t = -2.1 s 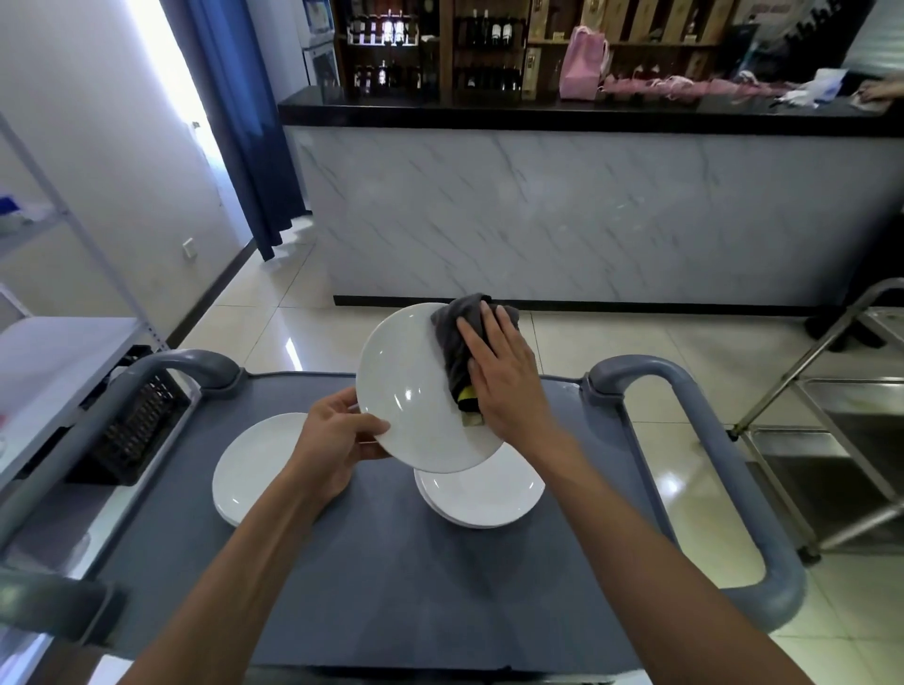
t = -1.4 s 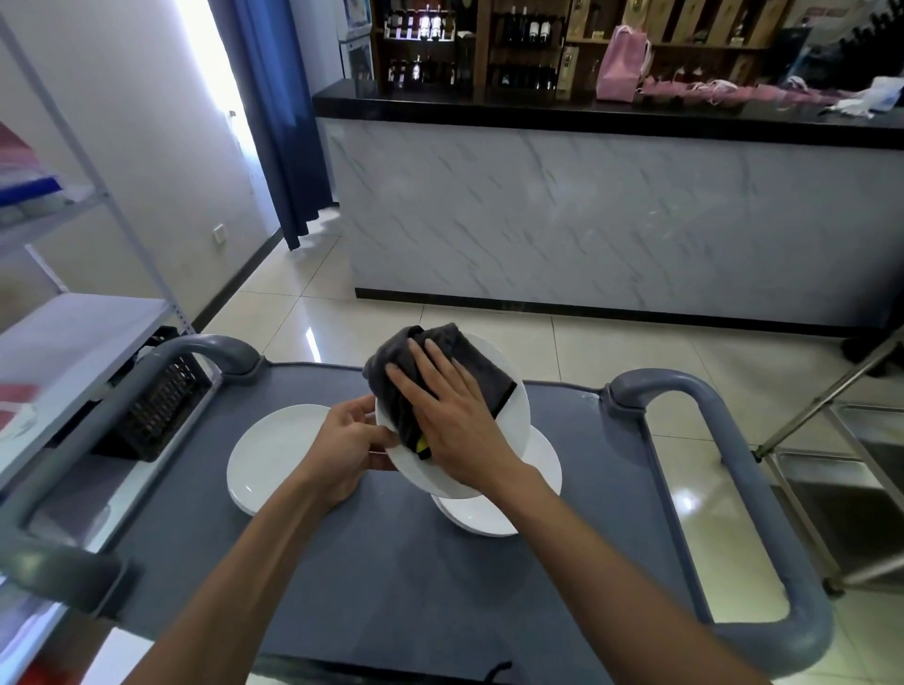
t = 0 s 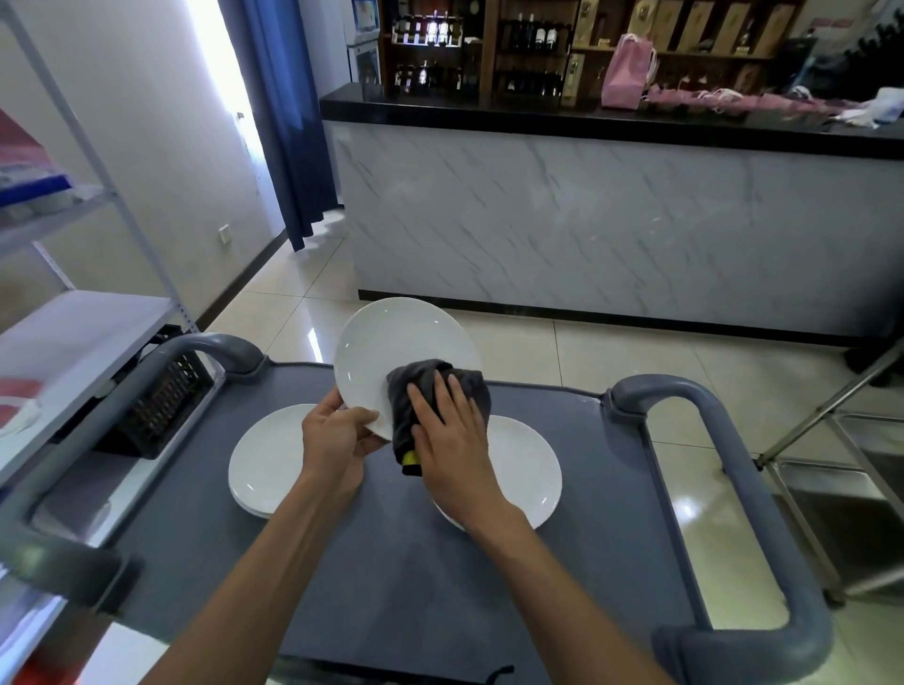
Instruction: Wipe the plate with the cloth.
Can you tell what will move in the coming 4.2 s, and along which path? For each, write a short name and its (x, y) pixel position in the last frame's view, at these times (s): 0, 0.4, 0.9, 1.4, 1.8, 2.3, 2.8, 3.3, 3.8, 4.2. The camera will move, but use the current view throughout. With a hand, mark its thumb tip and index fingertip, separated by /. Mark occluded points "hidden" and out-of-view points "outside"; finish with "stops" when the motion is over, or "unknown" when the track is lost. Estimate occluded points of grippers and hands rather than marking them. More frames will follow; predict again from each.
white round plate: (407, 367) (402, 366) (427, 371) (429, 395) (407, 394) (370, 377) (365, 361) (373, 371) (413, 371) (413, 355)
dark gray and yellow cloth: (435, 403) (444, 400) (480, 345) (463, 337) (435, 341) (410, 338) (407, 337) (418, 359) (460, 397) (452, 411)
left hand: (376, 418)/(375, 382) (366, 420)/(367, 386) (381, 418)/(390, 381) (378, 422)/(395, 383) (356, 414)/(376, 375) (323, 385)/(345, 345) (321, 338)/(340, 332) (337, 358)/(368, 404) (361, 382)/(373, 380) (376, 380)/(376, 357)
right hand: (421, 422)/(415, 380) (441, 421)/(431, 378) (481, 358)/(477, 313) (458, 345)/(445, 295) (433, 341)/(414, 301) (426, 331)/(406, 289) (429, 337)/(411, 305) (423, 358)/(409, 334) (471, 402)/(444, 373) (469, 411)/(446, 373)

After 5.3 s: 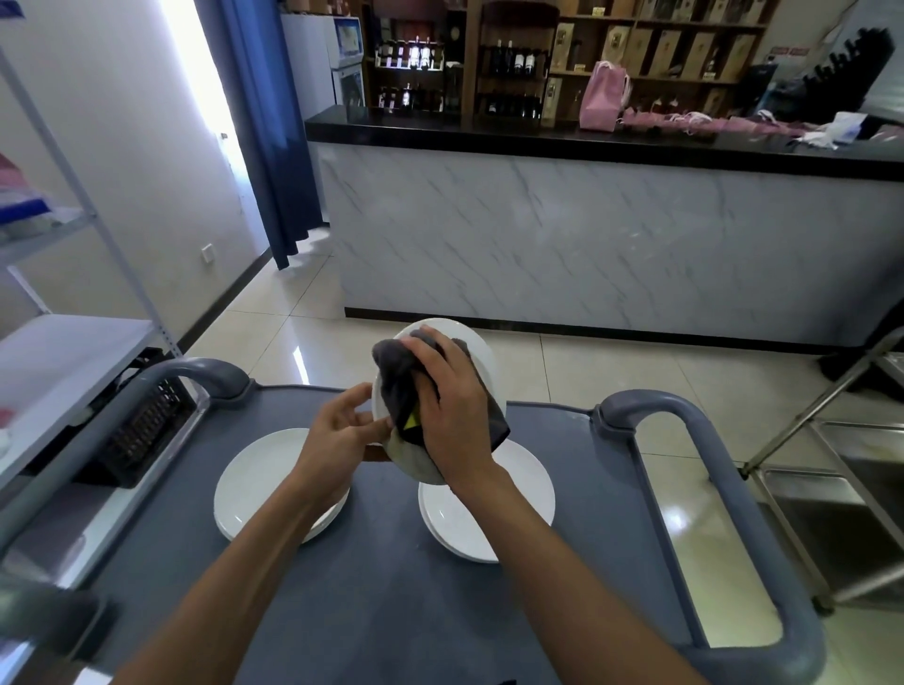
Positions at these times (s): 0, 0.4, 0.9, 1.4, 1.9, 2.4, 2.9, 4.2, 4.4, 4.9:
white round plate: (439, 400) (440, 396) (431, 407) (425, 406) (391, 375) (390, 378) (418, 384) (494, 446) (490, 453) (483, 474)
dark gray and yellow cloth: (429, 393) (423, 390) (442, 366) (461, 371) (449, 396) (411, 434) (477, 428) (580, 458) (574, 465) (563, 483)
left hand: (395, 415)/(401, 386) (381, 426)/(392, 386) (393, 422)/(396, 392) (370, 425)/(375, 392) (347, 405)/(347, 374) (351, 407)/(350, 380) (377, 410)/(380, 383) (447, 475)/(475, 465) (443, 485)/(473, 480) (440, 534)/(467, 520)
right hand: (418, 358)/(412, 338) (385, 387)/(387, 337) (422, 326)/(431, 290) (449, 325)/(460, 296) (443, 361)/(466, 326) (387, 430)/(421, 365) (476, 410)/(497, 363) (581, 447)/(595, 407) (573, 454)/(585, 414) (564, 471)/(575, 428)

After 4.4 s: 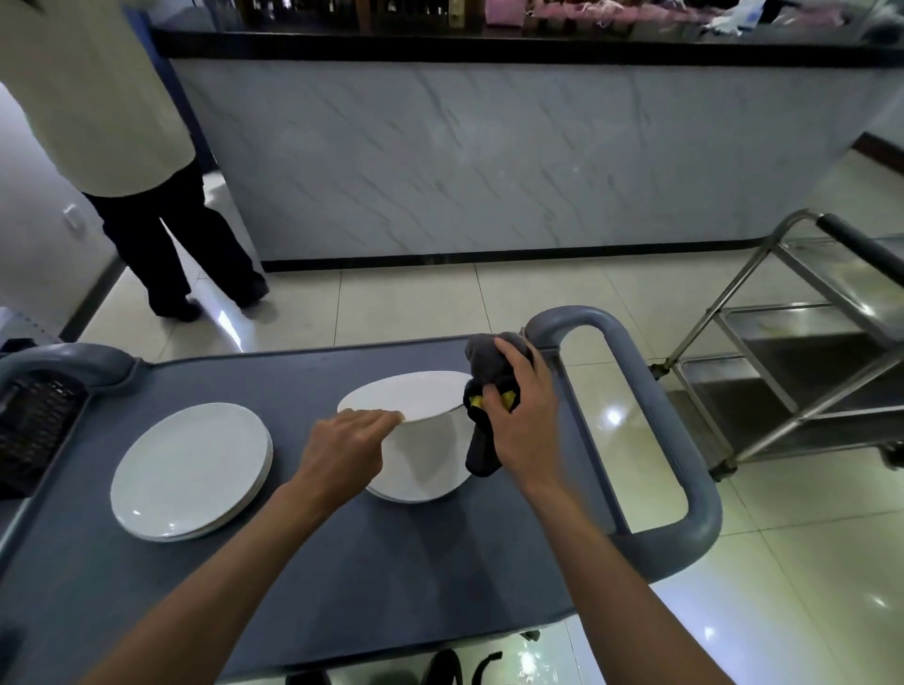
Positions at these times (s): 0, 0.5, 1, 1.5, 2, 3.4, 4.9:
white round plate: (408, 397) (407, 419) (406, 433) stops
white round plate: (191, 469) (191, 469) (191, 469) (191, 469) (191, 469) (218, 468) (223, 467)
dark gray and yellow cloth: (492, 395) (482, 415) (471, 432) (416, 432) (280, 439) (182, 461) (178, 464)
left hand: (362, 439)/(393, 428) (370, 486)/(396, 466) (381, 490)/(399, 479) (373, 493)/(380, 473) (231, 502)/(234, 476) (123, 495)/(131, 501) (145, 508)/(166, 477)
right hand: (490, 385)/(497, 343) (483, 403)/(489, 359) (468, 424)/(472, 380) (416, 428)/(409, 383) (284, 434)/(263, 391) (165, 492)/(167, 452) (174, 487)/(169, 447)

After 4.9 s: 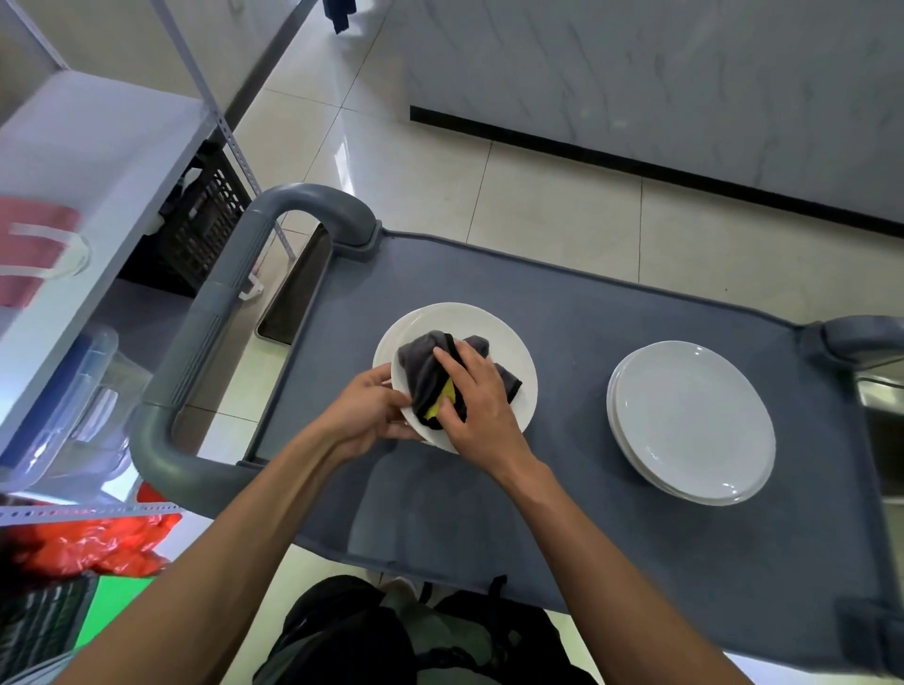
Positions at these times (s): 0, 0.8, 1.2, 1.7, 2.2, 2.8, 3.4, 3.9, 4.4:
white round plate: (465, 377) (605, 338) (656, 325) (674, 257) (691, 248) (709, 248) (736, 304) (765, 292) (767, 315)
dark gray and yellow cloth: (449, 373) (612, 308) (725, 260) (778, 279) (749, 334) (785, 339) (874, 272) (830, 313) (895, 250)
left hand: (411, 406)/(431, 379) (543, 370)/(573, 332) (597, 371)/(629, 327) (639, 352)/(654, 307) (666, 341)/(671, 286) (670, 343)/(686, 287) (694, 380)/(728, 333) (722, 360)/(761, 308) (718, 380)/(770, 325)
right hand: (445, 396)/(440, 349) (582, 322)/(584, 266) (692, 272)/(712, 205) (761, 304)/(792, 243) (716, 361)/(745, 301) (772, 369)/(792, 306) (855, 267)/(892, 186) (808, 319)/(813, 244) (870, 243)/(898, 157)

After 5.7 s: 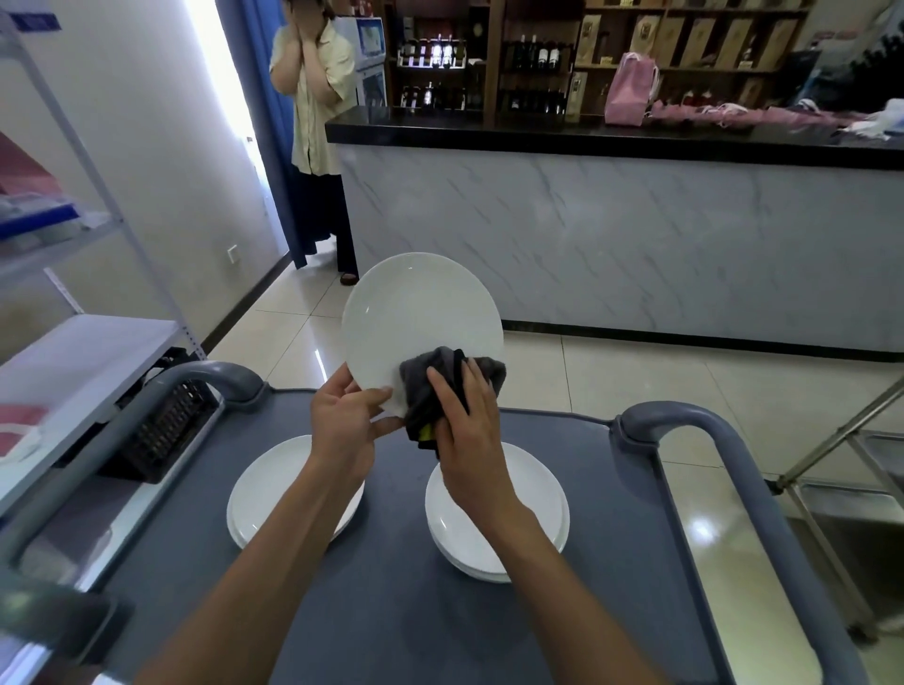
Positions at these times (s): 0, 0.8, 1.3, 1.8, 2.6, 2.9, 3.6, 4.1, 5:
white round plate: (422, 335) (435, 389) (433, 400) (426, 409) (422, 413) (412, 423) (396, 432) (394, 419) (404, 377)
dark gray and yellow cloth: (446, 390) (483, 350) (471, 355) (486, 380) (479, 387) (466, 398) (451, 433) (448, 447) (440, 451)
left hand: (391, 393)/(382, 352) (388, 435)/(400, 399) (380, 433)/(396, 395) (370, 436)/(386, 393) (350, 417)/(372, 417) (346, 414)/(382, 474) (362, 430)/(392, 440) (348, 413)/(364, 412) (356, 385)/(370, 374)
right hand: (445, 410)/(438, 366) (501, 368)/(485, 321) (490, 375)/(472, 324) (507, 389)/(483, 325) (509, 404)/(486, 351) (499, 415)/(472, 369) (470, 432)/(444, 414) (470, 446)/(440, 424) (465, 440)/(450, 397)

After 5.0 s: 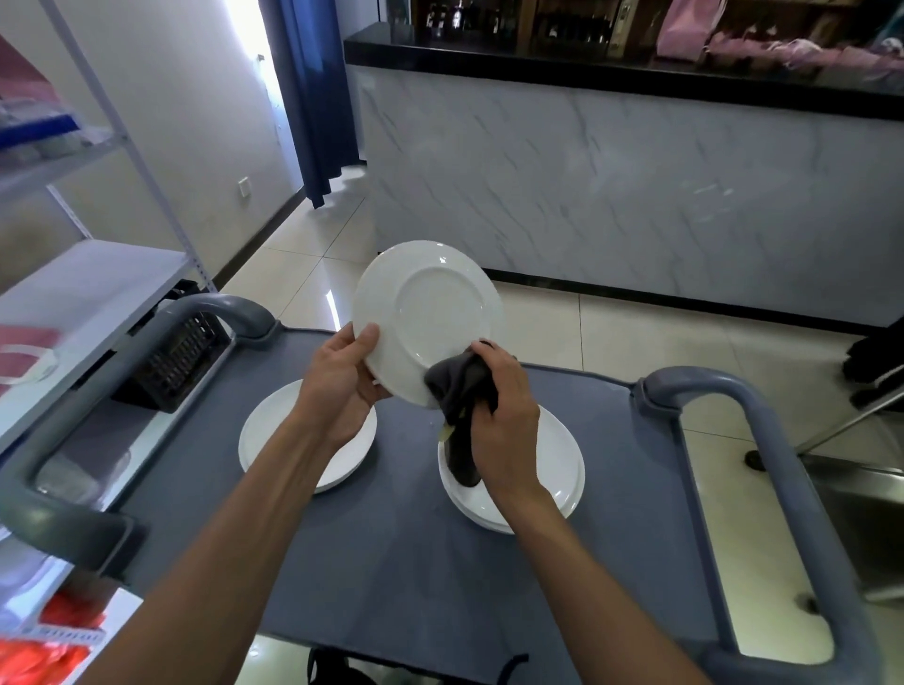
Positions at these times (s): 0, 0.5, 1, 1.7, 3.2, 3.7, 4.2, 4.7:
white round plate: (427, 322) (447, 329) (467, 321) (480, 336) (482, 376) (458, 370) (445, 335) (469, 336)
dark gray and yellow cloth: (460, 403) (458, 391) (465, 380) (476, 378) (473, 368) (490, 365) (488, 370) (468, 384)
left hand: (375, 326)/(390, 316) (389, 334)/(406, 322) (410, 328)/(431, 322) (428, 331)/(448, 324) (431, 358)/(441, 343) (400, 354)/(411, 346) (384, 343)/(398, 332) (409, 341)/(420, 329)
right hand: (487, 393)/(475, 346) (443, 390)/(445, 341) (453, 347)/(455, 310) (468, 296)/(456, 272) (450, 314)/(445, 282) (483, 297)/(491, 265) (498, 317)/(515, 287) (450, 350)/(452, 316)

